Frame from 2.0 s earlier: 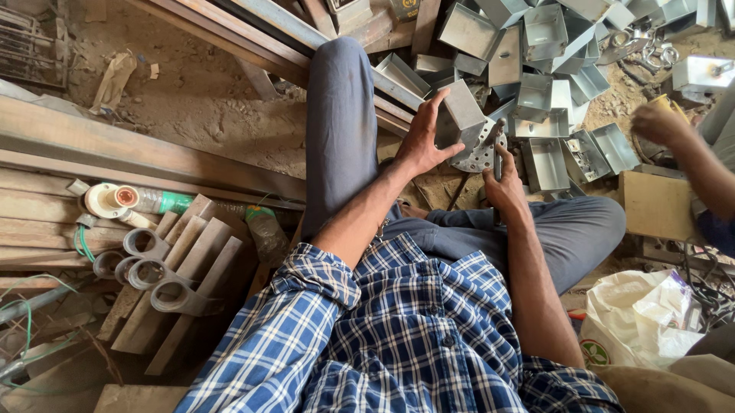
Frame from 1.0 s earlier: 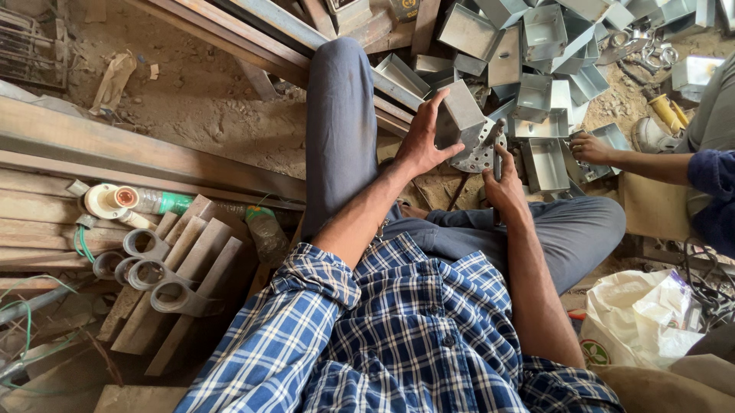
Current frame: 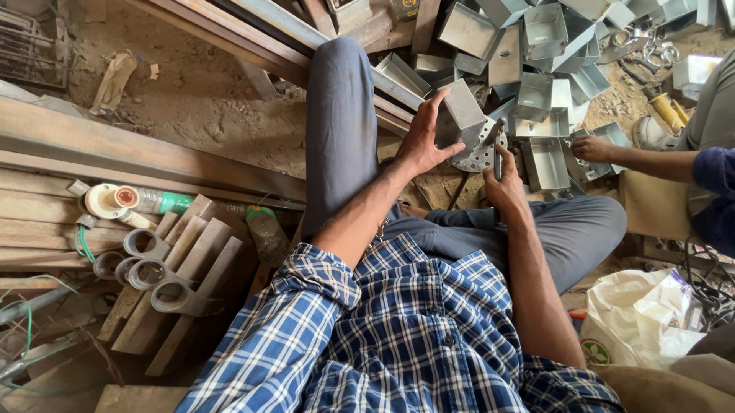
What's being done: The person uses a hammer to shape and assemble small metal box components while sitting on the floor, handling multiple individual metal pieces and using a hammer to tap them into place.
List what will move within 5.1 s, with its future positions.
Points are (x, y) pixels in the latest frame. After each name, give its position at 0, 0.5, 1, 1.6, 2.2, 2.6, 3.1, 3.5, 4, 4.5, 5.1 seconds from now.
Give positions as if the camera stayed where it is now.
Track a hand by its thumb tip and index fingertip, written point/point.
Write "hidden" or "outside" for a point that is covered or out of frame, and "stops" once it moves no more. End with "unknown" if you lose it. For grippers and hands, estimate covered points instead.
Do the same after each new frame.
open rectangular sheet-metal box: (459, 115) (460, 109) (462, 96) (464, 96) (473, 96) (478, 86) (456, 119) stops
ball-peen hammer: (497, 159) (508, 145) (514, 78) (547, 77) (548, 74) (552, 76) (527, 68) (515, 85) (528, 75) (528, 78) (492, 92)
left hand: (466, 149)/(445, 87) (468, 146)/(445, 81) (475, 127)/(438, 74) (477, 128)/(442, 74) (483, 129)/(450, 73) (492, 119)/(456, 62) (465, 99)/(446, 99) (469, 102)/(450, 105) (466, 98)/(457, 110) (468, 101)/(455, 107) (468, 99)/(455, 100)
right hand: (487, 170)/(501, 147) (504, 158)/(514, 134) (520, 122)/(521, 80) (544, 131)/(552, 87) (544, 116)/(559, 81) (546, 108)/(562, 74) (518, 102)/(528, 71) (507, 117)/(521, 81) (517, 114)/(527, 81) (521, 114)/(527, 76) (495, 121)/(498, 87)

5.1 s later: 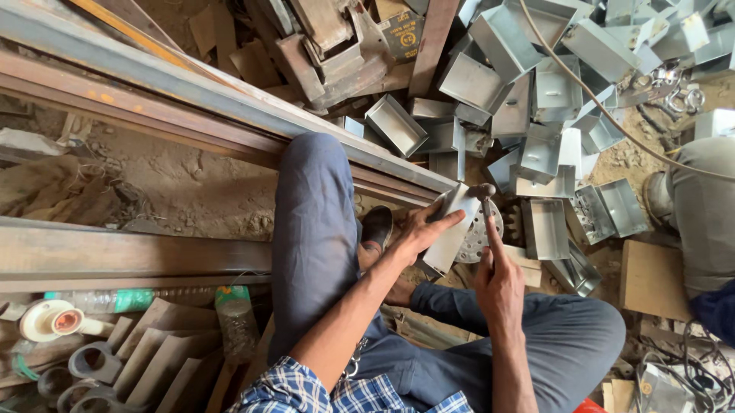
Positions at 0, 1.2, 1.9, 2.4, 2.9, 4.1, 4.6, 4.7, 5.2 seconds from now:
open rectangular sheet-metal box: (449, 228) (453, 227) (453, 227) (453, 226) (455, 225) (451, 203) (451, 203) (450, 203) (456, 211)
ball-peen hammer: (488, 220) (489, 216) (489, 215) (489, 214) (491, 218) (529, 233) (500, 226) (504, 237) (511, 234)
left hand: (461, 218)/(448, 199) (468, 227)/(455, 199) (467, 226)/(444, 198) (466, 226)/(446, 202) (467, 220)/(450, 196) (459, 233)/(443, 180) (455, 233)/(442, 181) (456, 233)/(441, 181) (460, 211)/(441, 185)
right hand: (489, 253)/(495, 217) (482, 244)/(495, 211) (483, 244)/(495, 210) (482, 246)/(493, 212) (489, 245)/(499, 212) (516, 269)/(536, 234) (488, 259)/(503, 225) (494, 265)/(511, 230) (500, 253)/(520, 226)

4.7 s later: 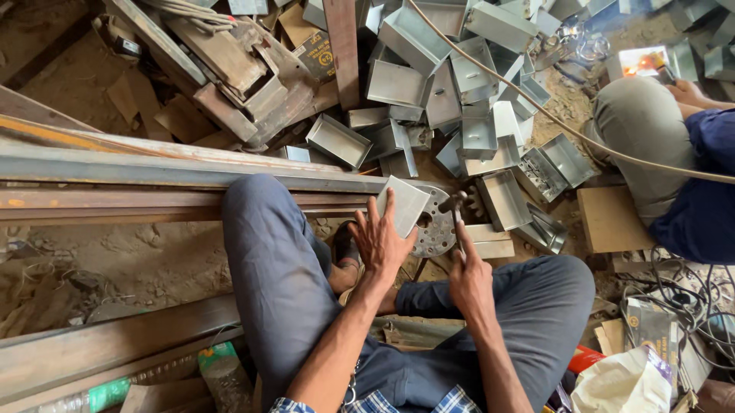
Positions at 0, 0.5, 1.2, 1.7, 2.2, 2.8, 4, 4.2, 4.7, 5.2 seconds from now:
open rectangular sheet-metal box: (402, 205) (408, 213) (409, 214) (420, 217) (407, 211) (405, 211) (405, 211) (402, 210) (395, 210) (397, 220)
left hand: (415, 232)/(387, 187) (410, 213)/(389, 191) (404, 212)/(403, 204) (400, 210)/(425, 212) (385, 203)/(411, 200) (384, 199)/(412, 197) (386, 200)/(412, 198) (386, 202)/(401, 198) (394, 200)/(388, 196) (412, 212)/(393, 202)

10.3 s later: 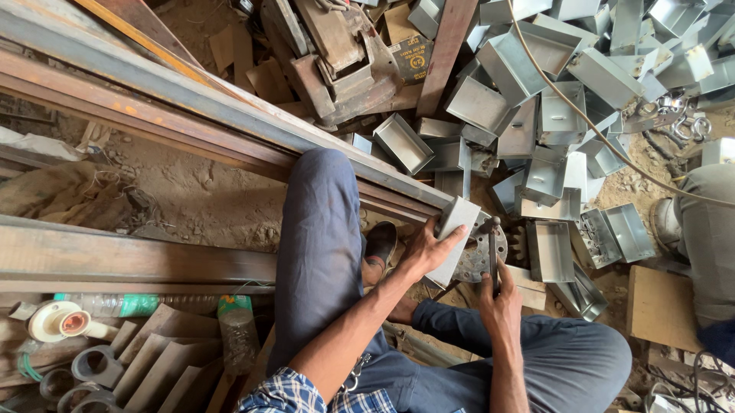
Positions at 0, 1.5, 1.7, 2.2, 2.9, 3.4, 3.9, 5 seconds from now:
open rectangular sheet-metal box: (451, 241) (451, 241) (451, 242) (450, 242) (450, 241) (447, 238) (449, 238) (448, 223)
ball-peen hammer: (494, 250) (493, 250) (492, 251) (492, 251) (493, 251) (496, 250) (505, 238) (519, 262)
left hand: (463, 232)/(440, 221) (463, 232)/(441, 222) (462, 233)/(443, 223) (462, 232)/(441, 221) (462, 230)/(441, 220) (453, 223)/(441, 217) (459, 223)/(444, 219) (449, 260)/(435, 198)
right hand: (488, 275)/(497, 256) (487, 274)/(496, 255) (487, 275)/(496, 256) (487, 275)/(496, 257) (487, 275)/(496, 256) (492, 273)/(507, 247) (508, 273)/(533, 239) (511, 290)/(526, 260)

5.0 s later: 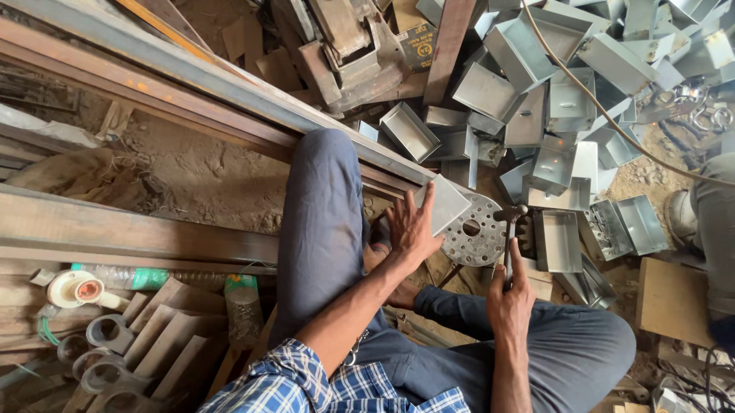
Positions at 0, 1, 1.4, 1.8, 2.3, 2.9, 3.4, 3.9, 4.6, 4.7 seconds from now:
open rectangular sheet-metal box: (441, 204) (437, 203) (434, 206) (437, 199) (444, 237) (442, 247) stops
ball-peen hammer: (510, 240) (499, 246) (495, 241) (491, 249) (480, 270) (480, 256) (481, 262) stops
left hand: (443, 241)/(427, 179) (434, 239)/(423, 179) (437, 239)/(414, 180) (445, 231)/(401, 178) (453, 278)/(422, 215) (447, 279)/(429, 218) stops
right hand: (501, 268)/(517, 239) (494, 270)/(503, 240) (490, 262)/(503, 234) (486, 274)/(499, 244) (480, 285)/(482, 255) (478, 281)/(484, 254) (477, 280)/(484, 252) stops

